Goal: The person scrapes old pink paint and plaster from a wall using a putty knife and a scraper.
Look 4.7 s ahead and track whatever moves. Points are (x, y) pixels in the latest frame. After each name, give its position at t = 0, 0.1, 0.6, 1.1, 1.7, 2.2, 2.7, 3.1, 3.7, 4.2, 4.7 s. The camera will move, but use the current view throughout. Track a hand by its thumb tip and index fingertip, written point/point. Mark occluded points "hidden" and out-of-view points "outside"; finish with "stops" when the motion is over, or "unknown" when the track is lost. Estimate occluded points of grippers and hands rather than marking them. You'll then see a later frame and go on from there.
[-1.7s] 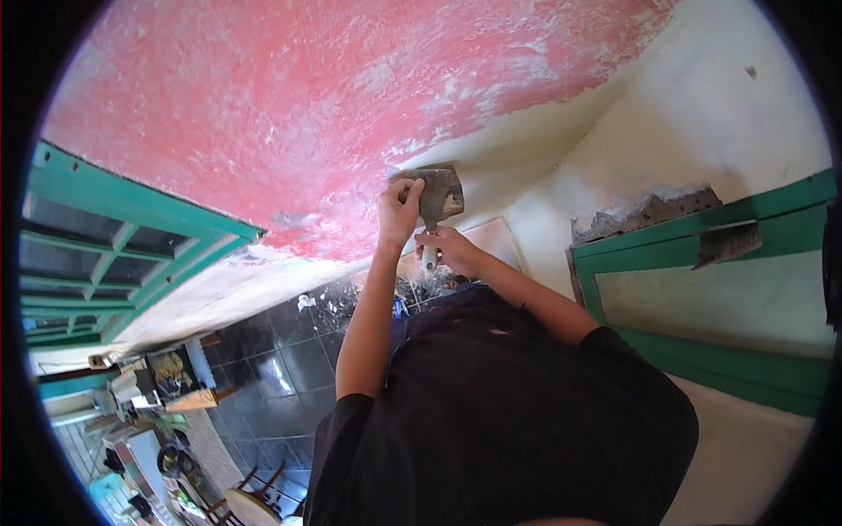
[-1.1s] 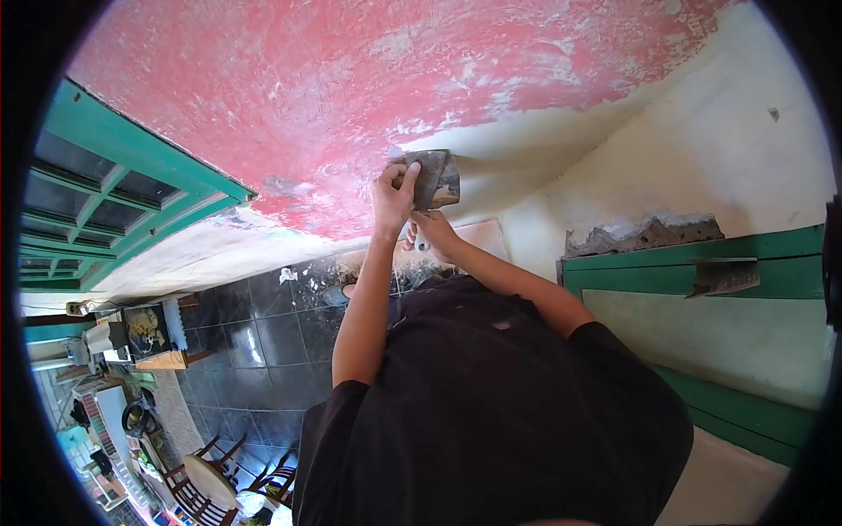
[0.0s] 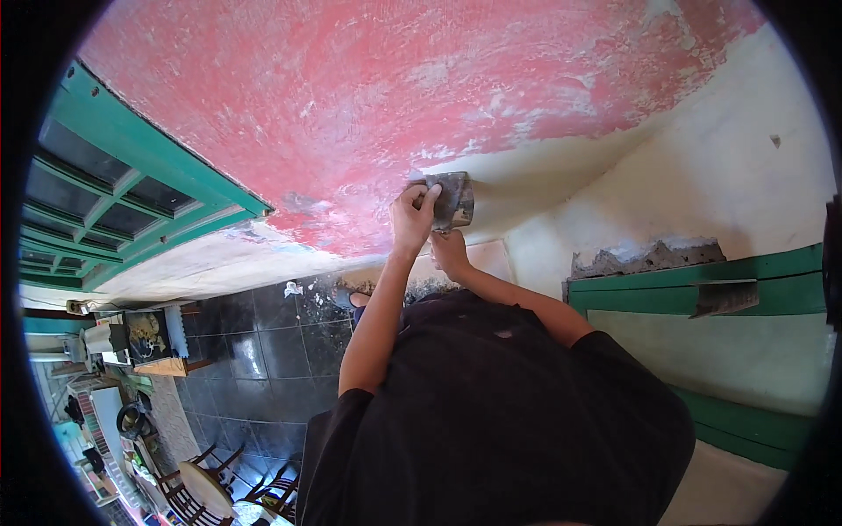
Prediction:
putty knife with handle: (445, 210) (445, 210) (448, 209) (449, 210) (447, 210) (452, 208) (453, 207) (457, 207) (452, 210) (455, 208) (477, 188)
flat rectangular metal scraper: (459, 204) (460, 203) (462, 203) (462, 205) (462, 204) (466, 201) (464, 201) (468, 202) (464, 203) (467, 201) (483, 195)
left hand: (436, 187)/(430, 201) (436, 186)/(430, 198) (439, 186)/(432, 200) (438, 189)/(432, 203) (438, 187)/(431, 201) (441, 184)/(433, 202) (442, 186)/(433, 202) (446, 190)/(436, 203) (445, 188)/(434, 202) (445, 189)/(436, 203) (471, 180)/(464, 185)
right hand: (428, 234)/(433, 249) (428, 230)/(435, 245) (433, 232)/(439, 248) (432, 235)/(439, 251) (434, 232)/(440, 248) (439, 232)/(442, 245) (439, 228)/(445, 242) (441, 231)/(443, 242) (437, 232)/(440, 244) (442, 227)/(446, 240) (447, 209)/(449, 216)

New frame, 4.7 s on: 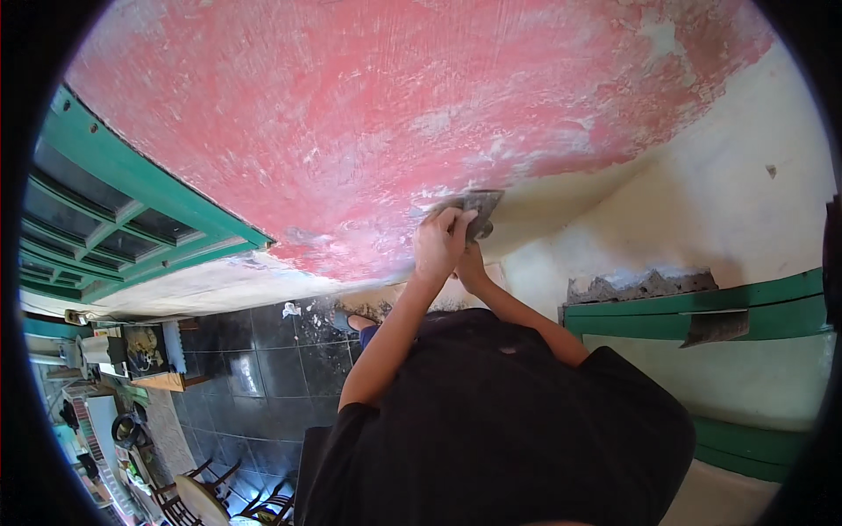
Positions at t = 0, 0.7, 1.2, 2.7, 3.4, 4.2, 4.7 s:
putty knife with handle: (476, 217) (467, 229) (464, 229) (479, 218) (462, 231) (464, 228) (479, 216)
left hand: (471, 214)/(464, 218) (468, 226)/(455, 238) (467, 226)/(452, 240) (480, 217)/(459, 227) (464, 229)/(449, 239) (467, 227)/(449, 240) (480, 219)/(459, 228)
right hand: (446, 238)/(448, 245) (448, 258)/(451, 263) (446, 261)/(448, 262) (444, 242)/(444, 253) (442, 257)/(444, 263) (443, 251)/(447, 261) (442, 239)/(443, 251)

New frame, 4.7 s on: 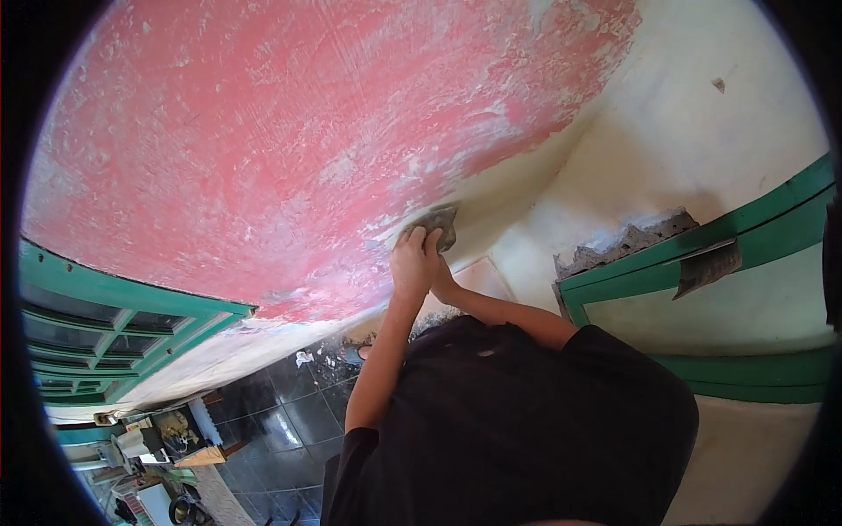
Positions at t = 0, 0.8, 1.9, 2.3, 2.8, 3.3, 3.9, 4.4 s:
putty knife with handle: (441, 226) (431, 240) (439, 245) (440, 243) (445, 239) (444, 240) (444, 239) (447, 229)
right hand: (412, 259)/(418, 269) (417, 270)/(423, 281) (427, 275)/(438, 290) (429, 270)/(438, 281) (431, 262)/(444, 279) (432, 267)/(443, 284) (433, 262)/(445, 281) (431, 253)/(442, 274)

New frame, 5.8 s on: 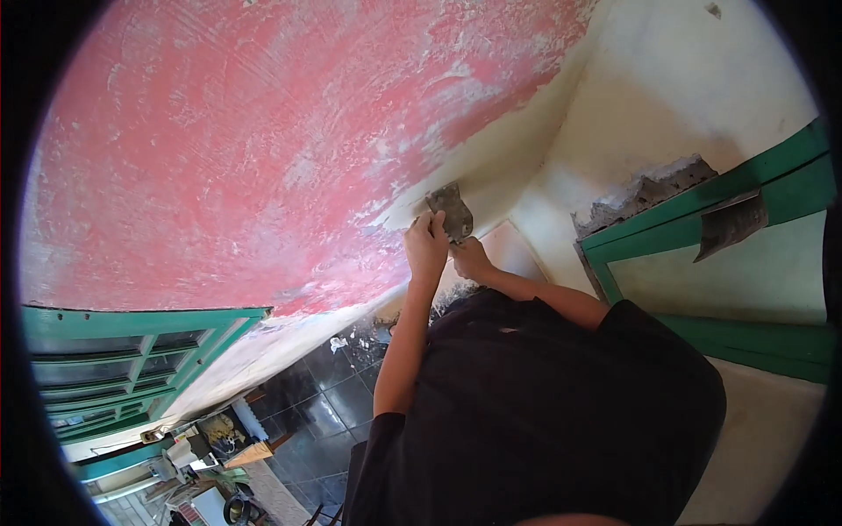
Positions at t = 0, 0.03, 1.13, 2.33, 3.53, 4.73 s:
putty knife with handle: (451, 213) (450, 212) (450, 210) (447, 209) (453, 191) (448, 203)
flat rectangular metal scraper: (464, 220) (463, 219) (461, 220) (458, 216) (464, 201) (462, 210)

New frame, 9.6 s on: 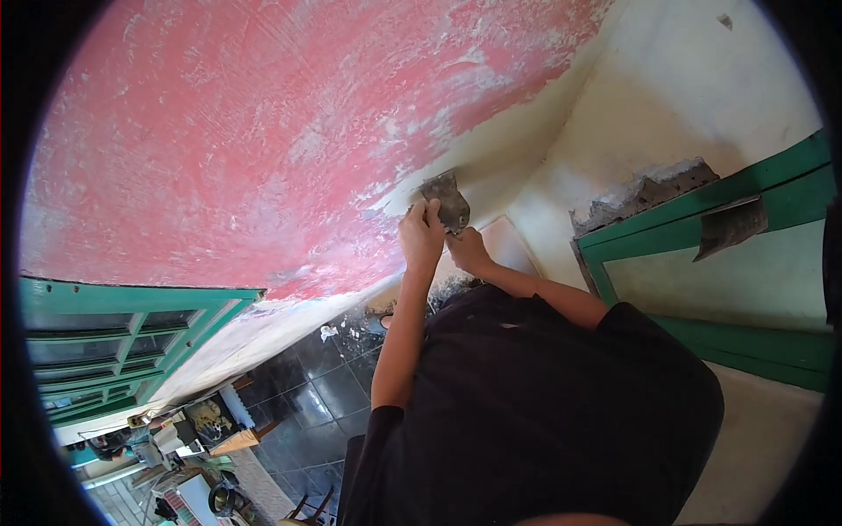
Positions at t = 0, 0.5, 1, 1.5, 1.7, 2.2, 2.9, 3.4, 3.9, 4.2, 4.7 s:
putty knife with handle: (447, 201) (446, 202) (446, 201) (447, 203) (445, 206) (451, 221) (491, 223) (427, 258) (395, 277) (384, 289) (461, 224)
flat rectangular metal scraper: (460, 209) (460, 210) (460, 209) (460, 209) (457, 212) (463, 224) (411, 295) (429, 289) (404, 298) (388, 308) (362, 282)
left hand: (435, 200)/(430, 215) (436, 201)/(430, 217) (434, 201)/(430, 215) (434, 201)/(431, 214) (431, 203)/(428, 216) (442, 224)/(435, 232) (410, 312)/(407, 299) (413, 279)/(416, 275) (378, 282)/(387, 294) (367, 290)/(371, 301) (352, 293)/(337, 262)
right hand: (444, 236)/(454, 248) (441, 232)/(455, 251) (444, 235)/(450, 243) (443, 235)/(451, 251) (436, 236)/(447, 251) (435, 257)/(447, 270) (507, 251)/(515, 252) (462, 280)/(460, 269) (432, 316)/(432, 286) (423, 318)/(425, 292) (461, 257)/(459, 238)

